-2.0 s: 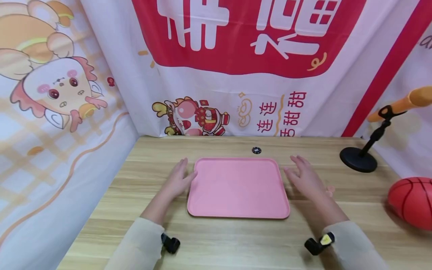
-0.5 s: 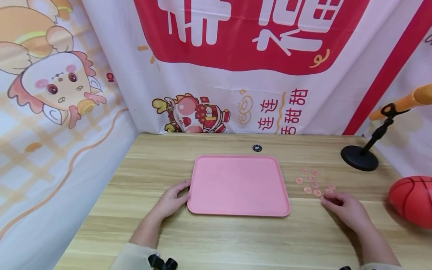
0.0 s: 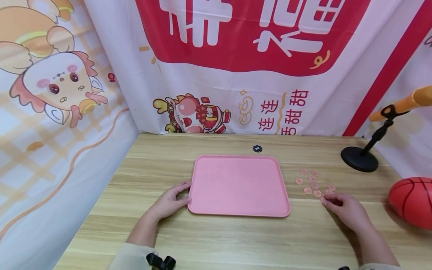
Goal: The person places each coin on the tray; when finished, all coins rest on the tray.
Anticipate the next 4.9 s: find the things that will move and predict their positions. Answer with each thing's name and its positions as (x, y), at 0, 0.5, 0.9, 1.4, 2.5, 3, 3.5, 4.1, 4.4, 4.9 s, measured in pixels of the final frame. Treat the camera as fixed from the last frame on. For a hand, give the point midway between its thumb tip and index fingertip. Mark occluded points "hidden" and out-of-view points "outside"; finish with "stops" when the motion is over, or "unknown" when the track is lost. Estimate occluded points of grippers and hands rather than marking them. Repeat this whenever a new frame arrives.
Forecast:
small pink coin: (323, 200) (325, 199) (324, 199) (314, 190) (248, 169) (227, 168) (219, 171) stops
right hand: (319, 198) (318, 196) (317, 198) (307, 187) (245, 169) (223, 168) (215, 171) (215, 171) (215, 170) (226, 164)

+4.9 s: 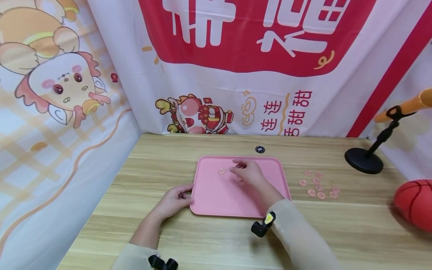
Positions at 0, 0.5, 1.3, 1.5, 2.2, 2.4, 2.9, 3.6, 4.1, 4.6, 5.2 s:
small pink coin: (335, 189) (335, 189) (335, 189) (335, 189) (335, 188) (335, 188) (336, 188) (335, 181) (308, 174) (282, 169) (257, 170)
right hand: (228, 164) (260, 163) (322, 178) (330, 182) (332, 184) (331, 185) (332, 187) (328, 178) (303, 169) (277, 167) (254, 170)

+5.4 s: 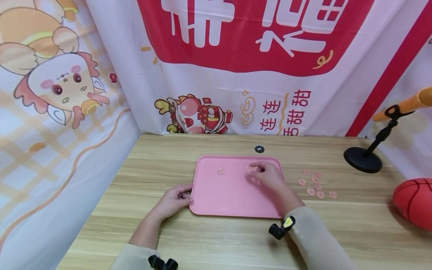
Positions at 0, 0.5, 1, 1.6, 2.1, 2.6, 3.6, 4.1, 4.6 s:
small pink coin: (248, 170) (235, 171) stops
right hand: (245, 169) (231, 170) (229, 170) (229, 170) (241, 169) (280, 175) (326, 189) stops

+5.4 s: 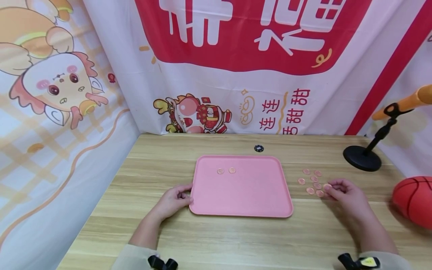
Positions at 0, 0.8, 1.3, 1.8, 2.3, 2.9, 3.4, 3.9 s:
small pink coin: (327, 187) (296, 174) (266, 168) (248, 170) (243, 171) stops
right hand: (320, 185) (291, 172) (262, 169) (243, 170) (239, 170) (239, 170) (240, 169) (254, 164)

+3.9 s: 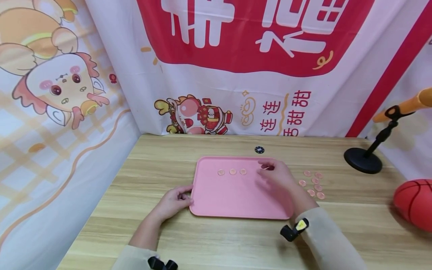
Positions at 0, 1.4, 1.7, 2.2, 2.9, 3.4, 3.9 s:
right hand: (255, 166) (316, 184) (316, 189) (315, 192) (315, 193) (314, 193) (308, 185)

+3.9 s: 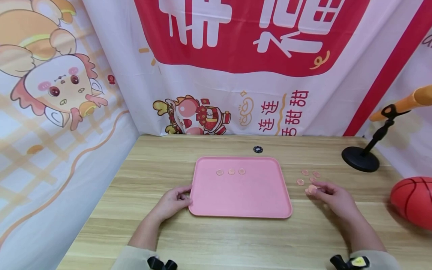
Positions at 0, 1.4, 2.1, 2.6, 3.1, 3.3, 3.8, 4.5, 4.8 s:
small pink coin: (313, 188) (257, 169) (253, 172) stops
right hand: (306, 184) (254, 167) (249, 170) (250, 170) (250, 170) (253, 167) (275, 167) (299, 177) (303, 183)

